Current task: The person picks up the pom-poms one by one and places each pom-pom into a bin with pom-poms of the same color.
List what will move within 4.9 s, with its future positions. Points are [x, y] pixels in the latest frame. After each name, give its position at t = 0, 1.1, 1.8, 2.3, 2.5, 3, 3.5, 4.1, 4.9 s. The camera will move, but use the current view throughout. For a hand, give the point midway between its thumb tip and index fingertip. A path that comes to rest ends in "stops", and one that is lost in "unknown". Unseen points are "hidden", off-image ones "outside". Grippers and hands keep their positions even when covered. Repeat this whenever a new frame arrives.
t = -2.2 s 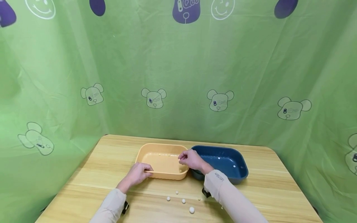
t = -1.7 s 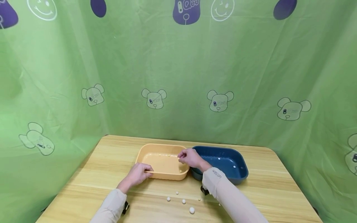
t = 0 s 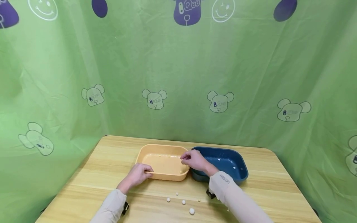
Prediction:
small yellow pom-pom: [199, 201] [199, 201] [199, 201] [199, 201] [199, 201] [200, 201] [201, 201] [201, 198] [200, 186]
right hand: [190, 160] [206, 182] [211, 197] [209, 200] [208, 200] [207, 201] [209, 201] [209, 198] [208, 186]

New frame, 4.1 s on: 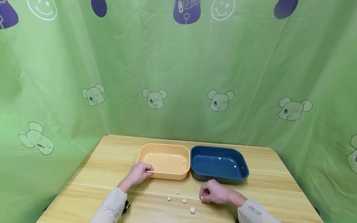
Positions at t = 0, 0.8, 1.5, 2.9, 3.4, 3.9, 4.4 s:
small yellow pom-pom: [202, 198] [200, 185] [199, 178] [187, 163] [183, 161] [182, 160] [181, 158]
right hand: [210, 197] [208, 185] [206, 177] [194, 163] [191, 161] [190, 159] [189, 157]

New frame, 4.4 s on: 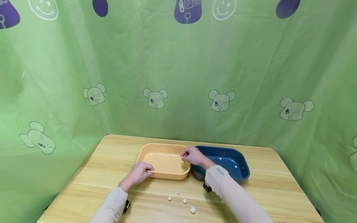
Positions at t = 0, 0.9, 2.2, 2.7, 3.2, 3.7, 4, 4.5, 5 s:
left hand: [164, 173] [163, 173] [165, 172] [175, 176] [182, 196] [180, 199] [180, 200] [180, 199] [181, 197]
right hand: [190, 157] [188, 153] [192, 154] [216, 163] [237, 177] stops

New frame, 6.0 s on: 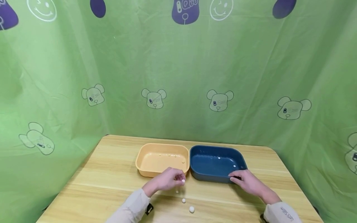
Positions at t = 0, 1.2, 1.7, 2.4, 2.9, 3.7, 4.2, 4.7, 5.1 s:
medium white pom-pom: [183, 181] [192, 165] [197, 161] [197, 160] [197, 159] [196, 165] stops
left hand: [193, 182] [201, 166] [206, 161] [206, 161] [207, 159] [205, 155] [202, 163] [195, 178] [189, 186]

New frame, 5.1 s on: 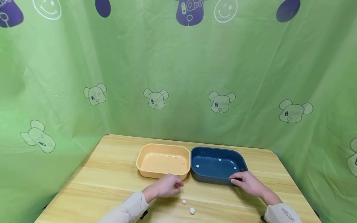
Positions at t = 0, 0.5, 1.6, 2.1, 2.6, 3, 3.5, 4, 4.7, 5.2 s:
small white pom-pom: [178, 193] [178, 193] [178, 194] [180, 193] [182, 189] [183, 187] [187, 184] [193, 179] [201, 172] [205, 167]
left hand: [190, 187] [186, 192] [186, 195] [189, 192] [191, 189] [193, 188] [196, 184] [202, 178] [210, 172] [215, 168]

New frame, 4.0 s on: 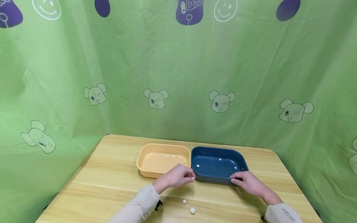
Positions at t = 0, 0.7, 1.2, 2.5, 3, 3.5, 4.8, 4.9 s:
small white pom-pom: [193, 178] [201, 172] [205, 167] [210, 166] [211, 165] [211, 164] hidden hidden
left hand: [203, 178] [210, 172] [215, 168] [218, 166] [219, 165] [220, 164] [214, 164] [212, 165]

